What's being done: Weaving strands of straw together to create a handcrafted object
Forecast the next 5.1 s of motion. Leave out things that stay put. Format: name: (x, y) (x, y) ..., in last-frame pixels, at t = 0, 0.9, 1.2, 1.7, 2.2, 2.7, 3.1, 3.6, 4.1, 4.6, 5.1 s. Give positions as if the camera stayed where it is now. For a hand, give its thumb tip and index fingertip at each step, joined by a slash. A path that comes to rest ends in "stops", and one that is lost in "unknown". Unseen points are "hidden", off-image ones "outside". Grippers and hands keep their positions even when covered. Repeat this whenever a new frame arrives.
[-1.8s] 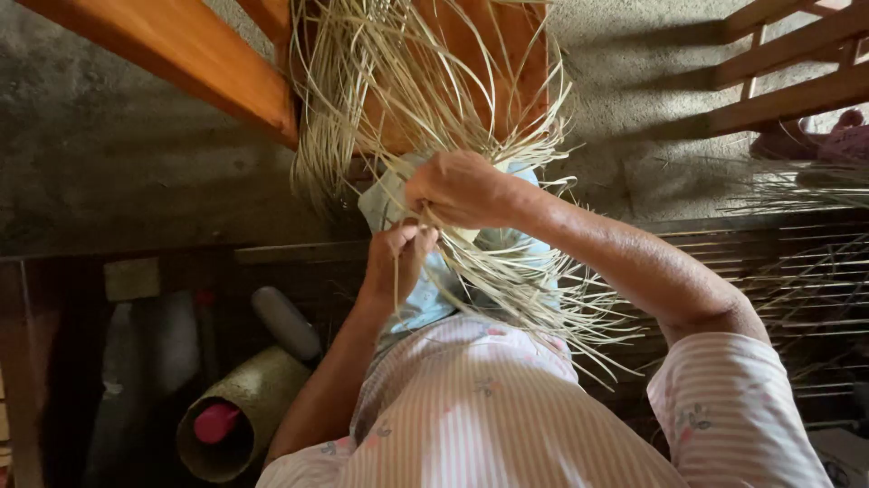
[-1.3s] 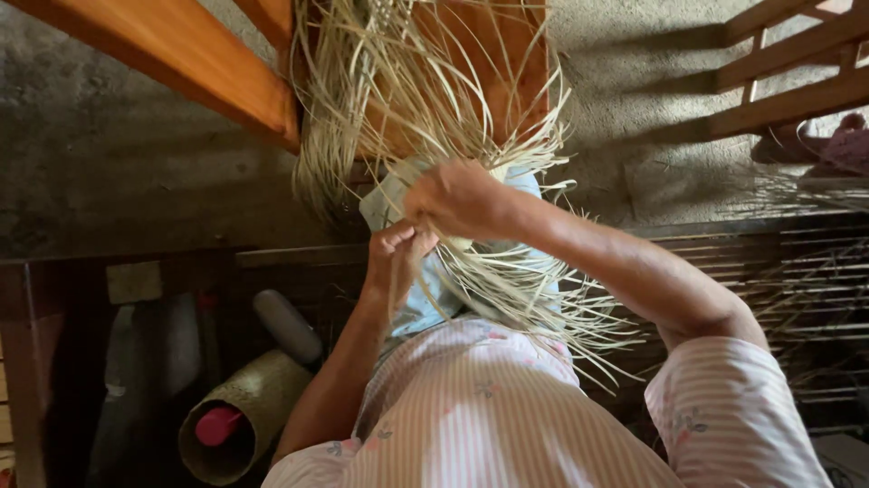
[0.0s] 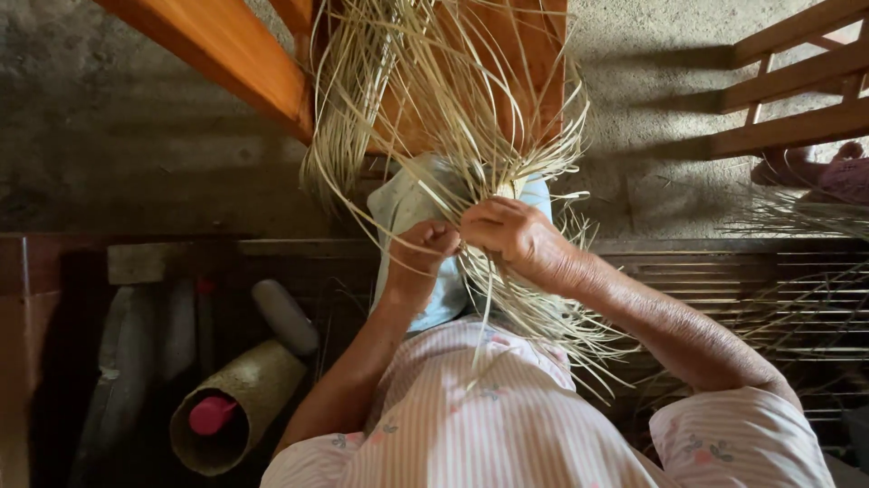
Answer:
left hand: (460, 236)/(459, 239) (459, 235)/(460, 239) (474, 249)/(457, 261) (460, 241)/(453, 238) (456, 248)/(454, 235) (435, 238)/(447, 226) (445, 243)/(455, 237) (444, 241)/(462, 236) (441, 235)/(446, 233) (460, 240)/(458, 235) (455, 238)/(458, 234)
right hand: (466, 240)/(460, 237) (463, 248)/(463, 247) (458, 232)/(449, 225) (455, 245)/(460, 252) (454, 235)/(449, 231) (468, 249)/(459, 242) (438, 229)/(441, 226) (466, 253)/(469, 251) (439, 231)/(443, 220) (468, 240)/(462, 237) (470, 228)/(468, 230)

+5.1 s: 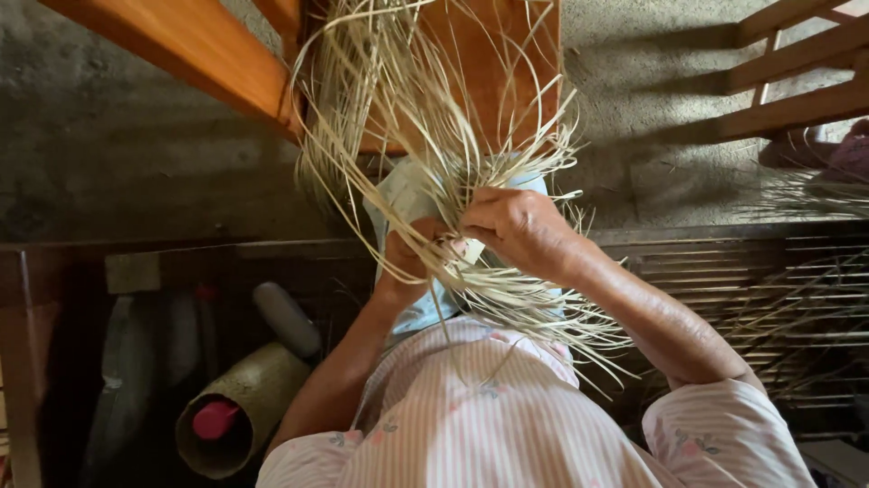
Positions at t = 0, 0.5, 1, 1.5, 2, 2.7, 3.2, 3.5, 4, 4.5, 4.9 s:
partly woven straw piece with loose strands: (474, 224) (476, 212) (475, 214) (480, 204) (477, 208) (478, 217) (472, 212) (459, 208) (461, 208) (453, 208) (469, 202)
left hand: (449, 238)/(452, 234) (414, 233)/(421, 241) (437, 228)/(437, 229) (461, 234)/(453, 228) (458, 217)/(452, 226) (340, 173)/(341, 181) (454, 223)/(439, 243) (444, 225)/(439, 217) (437, 230)/(433, 217) (435, 233)/(426, 232) (453, 230)/(438, 229)
right hand: (463, 229)/(461, 231) (489, 279)/(487, 263) (497, 273)/(510, 233) (452, 243)/(449, 231) (518, 381)/(545, 372) (502, 285)/(507, 289) (462, 275)/(476, 275) (458, 278)/(468, 274) (460, 87)/(487, 73) unknown

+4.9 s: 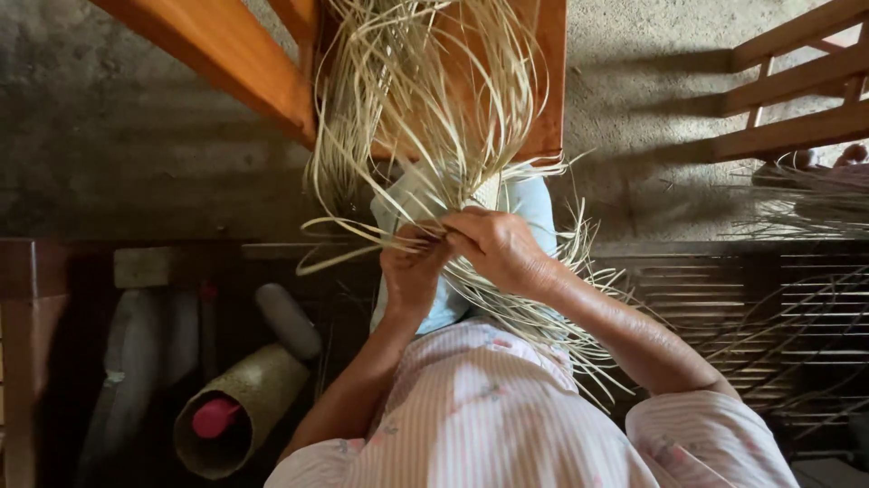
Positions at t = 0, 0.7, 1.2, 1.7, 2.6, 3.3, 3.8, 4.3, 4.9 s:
left hand: (462, 235)/(447, 234) (465, 232)/(454, 247) (424, 259)/(409, 259) (444, 260)/(435, 261) (444, 259)/(437, 259) (439, 249)/(433, 233) (447, 247)/(439, 254) (457, 249)/(448, 250) (453, 244)/(447, 242)
right hand: (448, 240)/(439, 223) (455, 270)/(480, 277) (464, 265)/(494, 283) (465, 265)/(486, 286) (491, 230)/(505, 267) (436, 242)/(442, 236) (440, 248)/(449, 245) (445, 240)/(457, 237) (449, 251)/(449, 253)

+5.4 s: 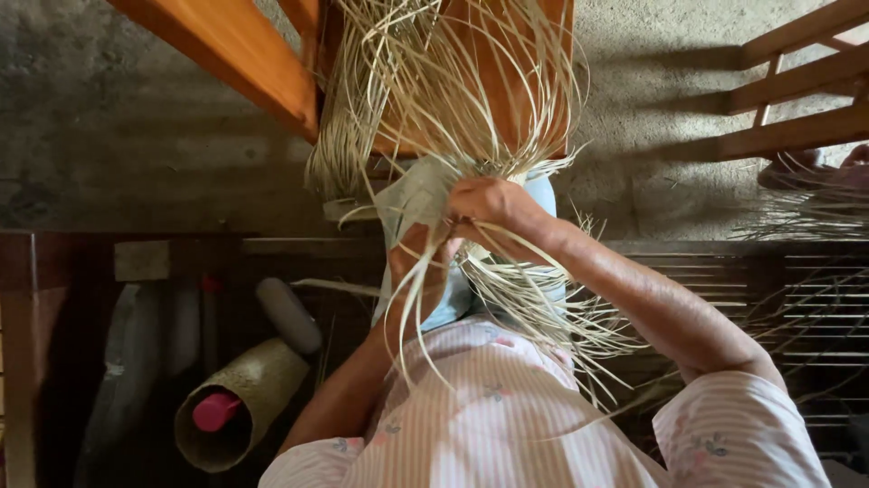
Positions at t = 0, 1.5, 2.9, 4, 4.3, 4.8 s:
left hand: (471, 231)/(459, 226) (473, 239)/(464, 237) (454, 240)/(455, 248) (462, 242)/(460, 240) (469, 240)/(470, 243) (465, 225)/(463, 225)
right hand: (451, 234)/(462, 231) (445, 213)/(452, 220) (450, 228)/(458, 219) (456, 222)/(462, 215) (456, 231)/(451, 218) (442, 305)/(444, 209)

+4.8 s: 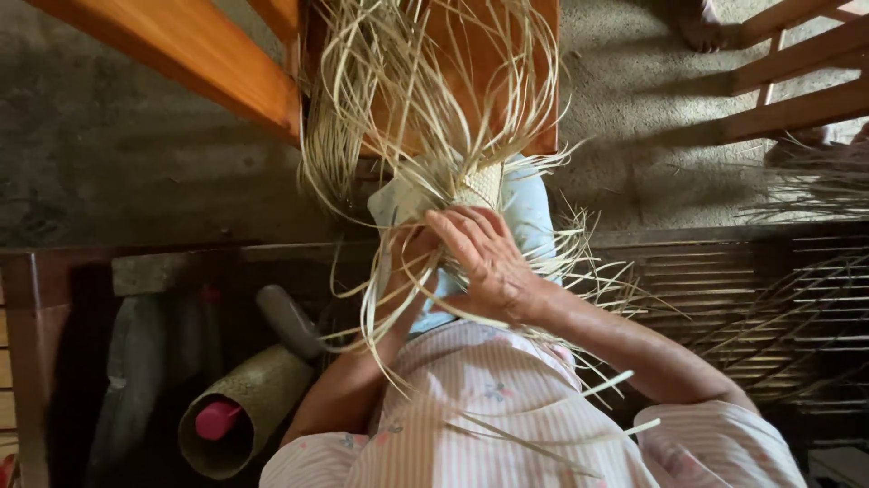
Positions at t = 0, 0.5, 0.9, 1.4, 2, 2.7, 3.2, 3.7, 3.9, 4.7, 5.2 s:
partly woven straw piece with loose strands: (471, 203) (458, 211) (471, 212) (474, 212) (475, 217) (468, 217) (425, 189) (423, 191) (426, 189) (473, 202) (477, 204)
left hand: (455, 225)/(454, 225) (438, 215)/(436, 224) (450, 224)/(451, 233) (451, 225)/(444, 230) (327, 207)/(372, 217) (447, 230)/(450, 220) (379, 192)/(384, 185) (386, 190)/(390, 183) (383, 190)/(386, 184) (458, 229)/(445, 231) (453, 223)/(453, 237)
right hand: (432, 308)/(427, 212) (538, 178)/(558, 124) (536, 422)/(458, 365) (483, 277)/(486, 238) (485, 277)/(494, 277) (540, 235)/(538, 227) (418, 321)/(401, 283) (424, 320)/(402, 282) (439, 311)/(416, 274) (458, 236)/(445, 219) (454, 243)/(455, 230)

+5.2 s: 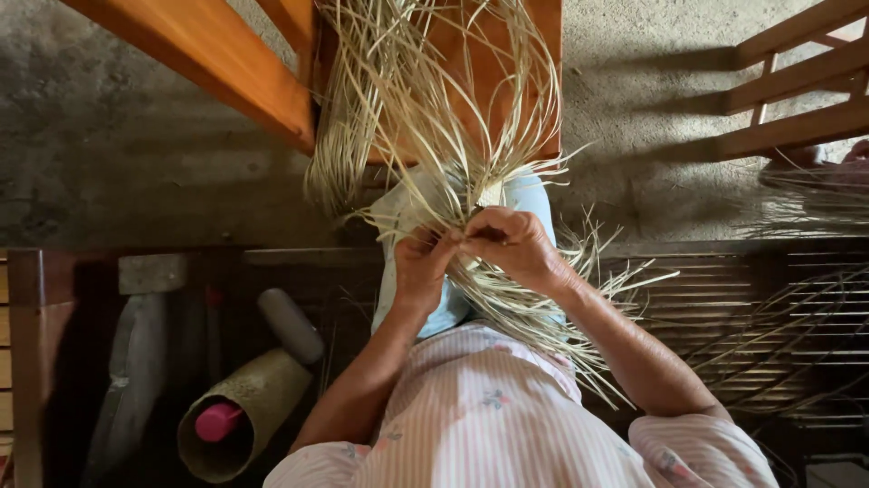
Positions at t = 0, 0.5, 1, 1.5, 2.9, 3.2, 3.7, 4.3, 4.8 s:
partly woven straw piece with loose strands: (483, 210) (488, 219) (486, 229) (486, 228) (487, 221) (487, 220) (487, 210) stops
left hand: (460, 229)/(459, 242) (474, 231)/(462, 245) (448, 281)/(433, 282) (453, 269)/(442, 268) (442, 254)/(452, 256) (449, 251)/(448, 254) (450, 249)/(447, 257) (449, 242)/(448, 249) (451, 249)/(450, 250)
right hand: (461, 247)/(462, 235) (474, 257)/(479, 254) (465, 272)/(492, 292) (470, 270)/(492, 289) (443, 251)/(438, 251) (446, 245)/(444, 249) (451, 258)/(453, 260) (460, 261)/(450, 252) (448, 248)/(450, 243)

